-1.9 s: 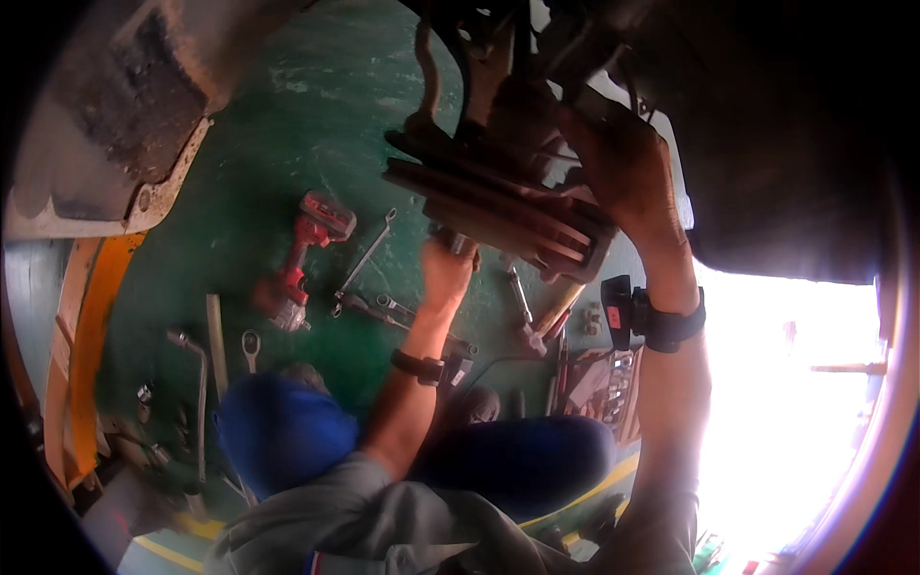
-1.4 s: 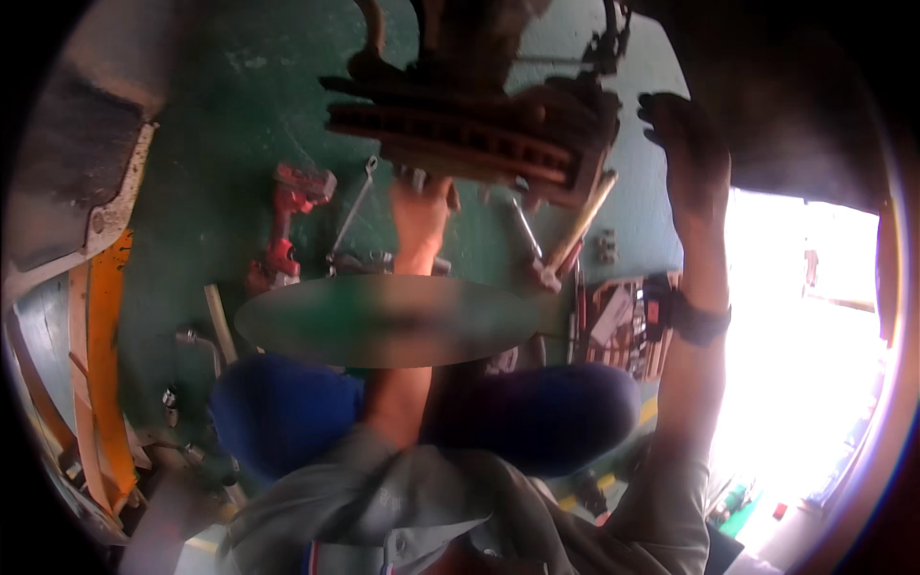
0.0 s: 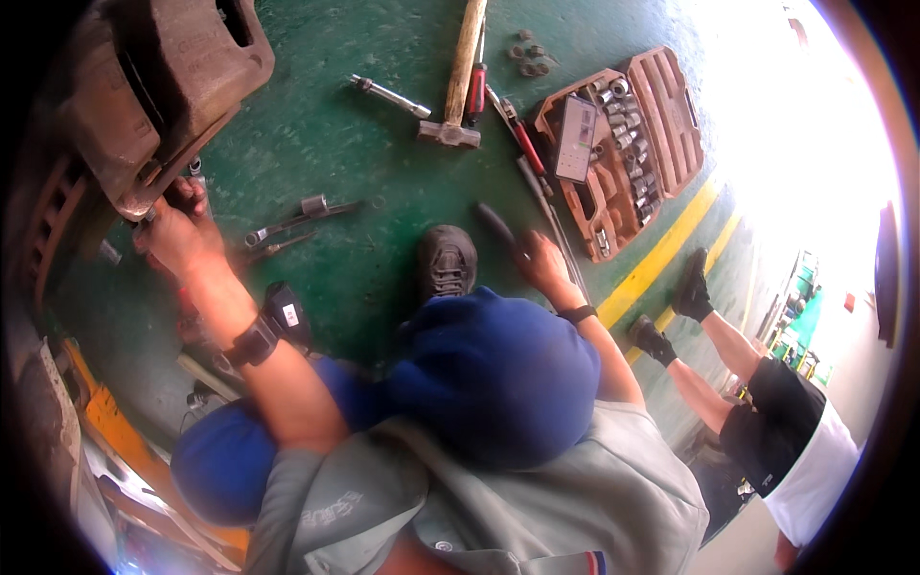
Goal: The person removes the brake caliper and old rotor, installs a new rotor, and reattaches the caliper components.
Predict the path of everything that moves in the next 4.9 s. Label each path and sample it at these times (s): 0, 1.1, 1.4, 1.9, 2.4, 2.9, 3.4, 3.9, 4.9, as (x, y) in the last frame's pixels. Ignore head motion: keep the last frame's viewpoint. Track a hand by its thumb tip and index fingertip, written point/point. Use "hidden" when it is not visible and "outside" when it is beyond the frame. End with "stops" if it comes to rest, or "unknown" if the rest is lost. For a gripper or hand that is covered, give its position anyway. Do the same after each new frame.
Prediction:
long chrome socket extension bar: (553, 223) (489, 176) (459, 163) hidden hidden hidden hidden hidden hidden
brake rotor, caliper and knuckle assembly: (122, 122) (133, 122) (137, 119) (155, 150) (186, 173) (206, 174) (207, 169) (207, 158) (201, 164)
left hand: (145, 174)/(169, 171) (166, 150)/(188, 151) (187, 148)/(196, 150) (201, 154)/(203, 150) (224, 194)/(204, 195) (229, 194)/(214, 192) (230, 194)/(216, 189) (254, 179)/(230, 173) (233, 190)/(218, 183)
right hand: (515, 252)/(524, 236) (522, 193)/(537, 196) (551, 162)/(551, 183) outside unknown

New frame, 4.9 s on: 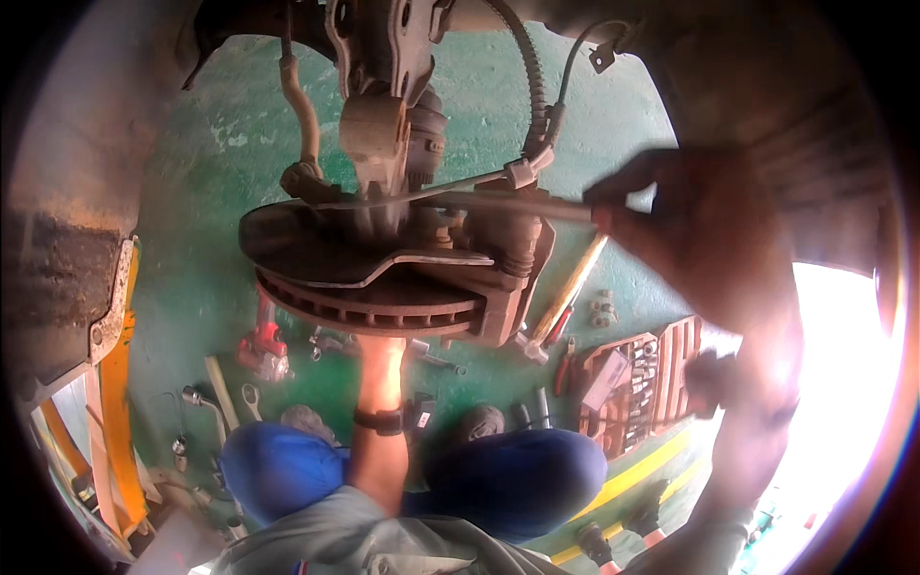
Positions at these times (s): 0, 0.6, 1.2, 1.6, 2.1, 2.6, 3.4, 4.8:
long chrome socket extension bar: (525, 206) (528, 215) (533, 261) (601, 399) (454, 352) (425, 374) hidden (380, 389)
brake rotor, caliper and knuckle assembly: (391, 273) (389, 291) (383, 260) (401, 252) (458, 283) stops
left hand: (380, 297)/(364, 277) (387, 300)/(370, 282) (391, 271)/(385, 260) (404, 274)/(411, 278) (439, 323)/(426, 326) (402, 289)/(413, 298) (390, 294)/(403, 285) (410, 288)/(393, 312)
right hand: (606, 207)/(612, 193) (607, 222)/(612, 223) (644, 325)/(645, 307) (668, 386)/(663, 385) (477, 344)/(472, 344) (437, 403)/(426, 392) (399, 394)/(384, 371) (565, 330)/(565, 321)

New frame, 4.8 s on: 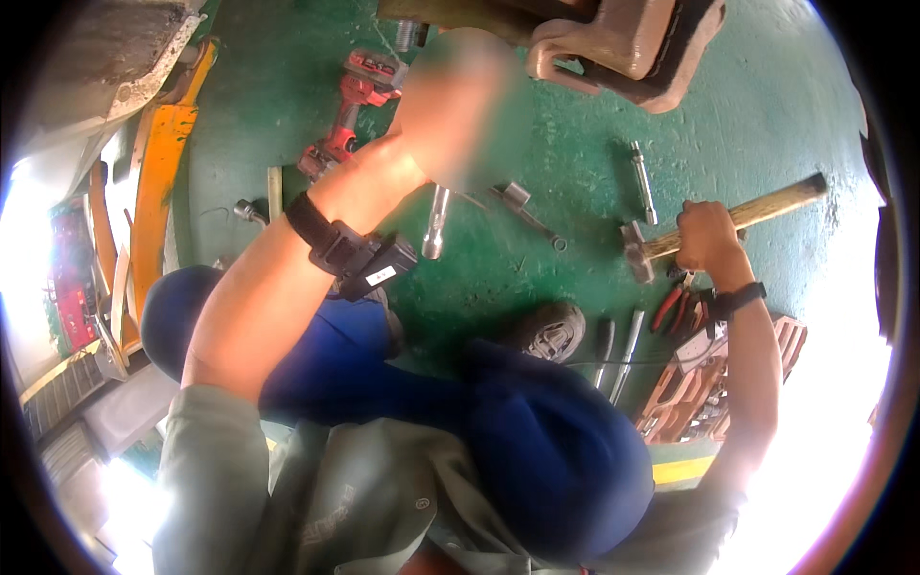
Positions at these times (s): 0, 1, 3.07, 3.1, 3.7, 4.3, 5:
long chrome socket extension bar: (441, 201) (440, 166) (470, 139) (470, 140) (459, 131) (441, 135) (434, 142)
wooden-handled hammer: (726, 220) (540, 301) (536, 298) (535, 294) (531, 295) (530, 305) (530, 294)
left hand: (523, 75)/(492, 95) (482, 87)/(471, 105) (483, 79)/(462, 91) (482, 78)/(461, 90) (488, 80)/(467, 83) (484, 85)/(475, 83) (479, 89)/(476, 78)
right hand: (693, 251)/(695, 241) (506, 305)/(507, 294) (493, 297)/(491, 287) (493, 295)/(491, 286) (495, 290)/(490, 274) (490, 294)/(491, 279) (489, 293)/(485, 271)

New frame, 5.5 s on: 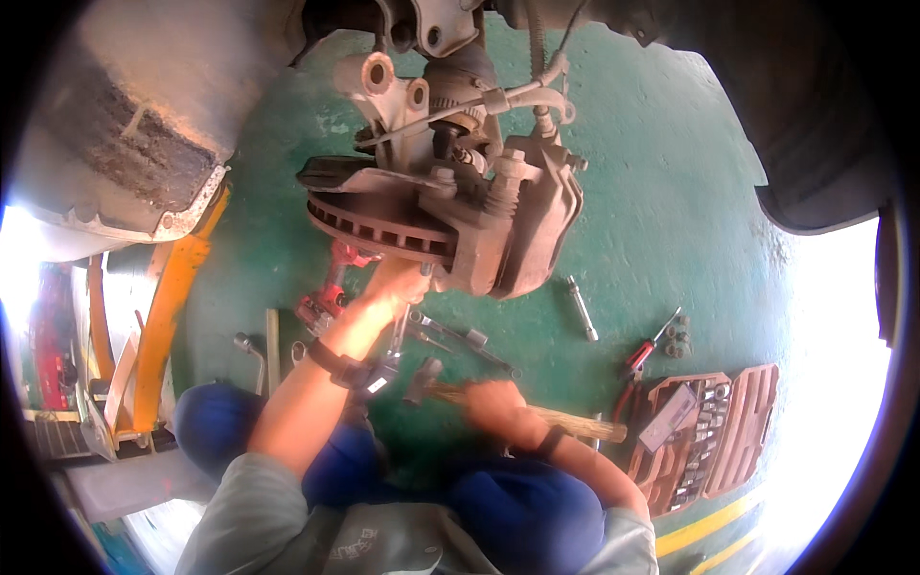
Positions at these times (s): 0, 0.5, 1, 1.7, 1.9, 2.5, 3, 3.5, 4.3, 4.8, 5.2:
long chrome socket extension bar: (401, 325) (407, 336) (403, 347) stops
wooden-handled hammer: (510, 408) (519, 388) stops
brake rotor, caliper and knuckle assembly: (434, 213) (434, 213) (434, 213) (434, 213) (434, 213) (434, 213) (434, 213) (434, 213) (418, 209) (411, 227) (404, 236)
thin grey wheel sensor cable: (496, 101) (496, 101) (506, 113) (479, 65) (476, 61) (466, 68) (459, 69) (391, 39) (442, 60) stops
ribbed brake hose: (536, 43) (536, 43) (536, 43) (536, 43) (536, 61) (538, 51) (547, 44) (539, 44) (544, 50) (533, 54) (526, 73)
left hand: (441, 263)/(435, 264) (425, 297)/(421, 297) (297, 104)/(312, 107) (385, 136)/(371, 116) (369, 129)/(354, 123) (371, 145)/(342, 149) (380, 136)/(345, 147) (342, 89)/(325, 109) (319, 143)/(338, 148) (308, 157)/(330, 176) (308, 183)/(324, 184)
right hand: (472, 401)/(471, 389) (547, 283)/(553, 268) (573, 73)/(577, 81) outside/(572, 19) (576, 20)/(526, 43) (530, 61)/(527, 83) (534, 51)/(533, 75) (521, 57)/(538, 76) (525, 104)/(529, 104) (512, 120)/(518, 118) (503, 138)/(508, 133)

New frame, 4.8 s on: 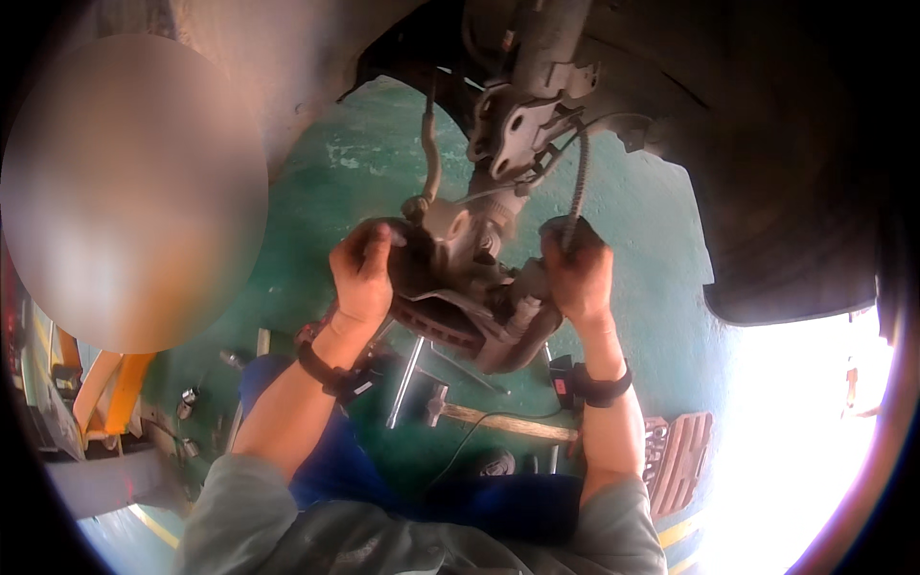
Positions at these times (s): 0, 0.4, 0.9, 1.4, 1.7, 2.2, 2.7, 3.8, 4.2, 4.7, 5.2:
ribbed brake hose: (579, 187) (572, 202) (573, 207) (573, 207) (573, 207) (573, 211) (584, 209) (593, 215) (599, 212) (594, 207) (594, 193)
left hand: (386, 223)/(395, 240) (375, 242)/(383, 243) (378, 247)/(385, 248) (407, 212)/(414, 210) (427, 227)/(416, 224) (411, 227)/(420, 230) (380, 216)/(397, 214) (396, 235)/(407, 235) (409, 227)/(419, 234) (418, 225)/(429, 234) (359, 212)/(381, 212)
right hand: (551, 233)/(553, 230) (542, 245)/(545, 240) (552, 243)/(547, 237) (491, 231)/(495, 204) (486, 225)/(497, 191) (586, 178)/(568, 182) (580, 166)/(573, 181) (583, 125)/(579, 120) (577, 118)/(575, 117) (614, 143)/(617, 123) (591, 206)/(574, 217)

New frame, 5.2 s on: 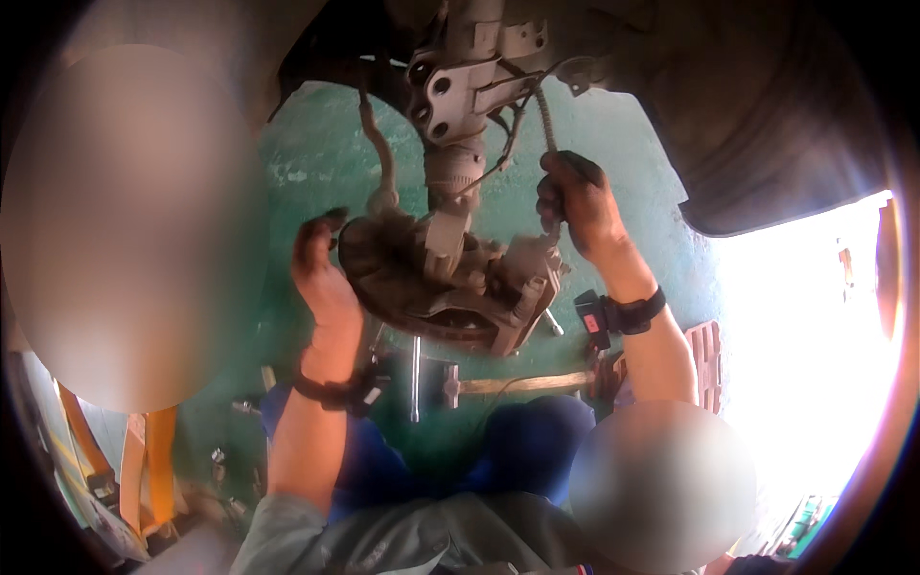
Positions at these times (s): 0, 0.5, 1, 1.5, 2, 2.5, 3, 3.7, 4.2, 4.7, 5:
brake rotor, caliper and knuckle assembly: (446, 287) (460, 288) (465, 279) (477, 271) (472, 278) (474, 278) (472, 279) (453, 281) (437, 276) (457, 289) (467, 289)
ribbed brake hose: (549, 144) (563, 148) (569, 147) (576, 161) (567, 140) (570, 158) (558, 144) hidden hidden hidden hidden
left hand: (321, 230)/(342, 222) (367, 242)/(358, 215) (374, 246)/(355, 211) (392, 239)/(374, 208) (383, 246)/(369, 212) (384, 243)/(366, 210) (380, 248)/(364, 212) (369, 235)/(374, 232) (357, 230)/(362, 228) (359, 232)/(365, 230) (375, 231)/(380, 231)
right hand: (550, 158)/(535, 172) (567, 171)/(550, 183) (586, 161)/(566, 184) (605, 190)/(577, 196) (577, 173)/(562, 183) (578, 223)/(572, 225) (570, 163)/(564, 167) (557, 350)/(557, 350) (585, 339)/(604, 338) (559, 337)/(570, 324) (446, 368)/(441, 352)

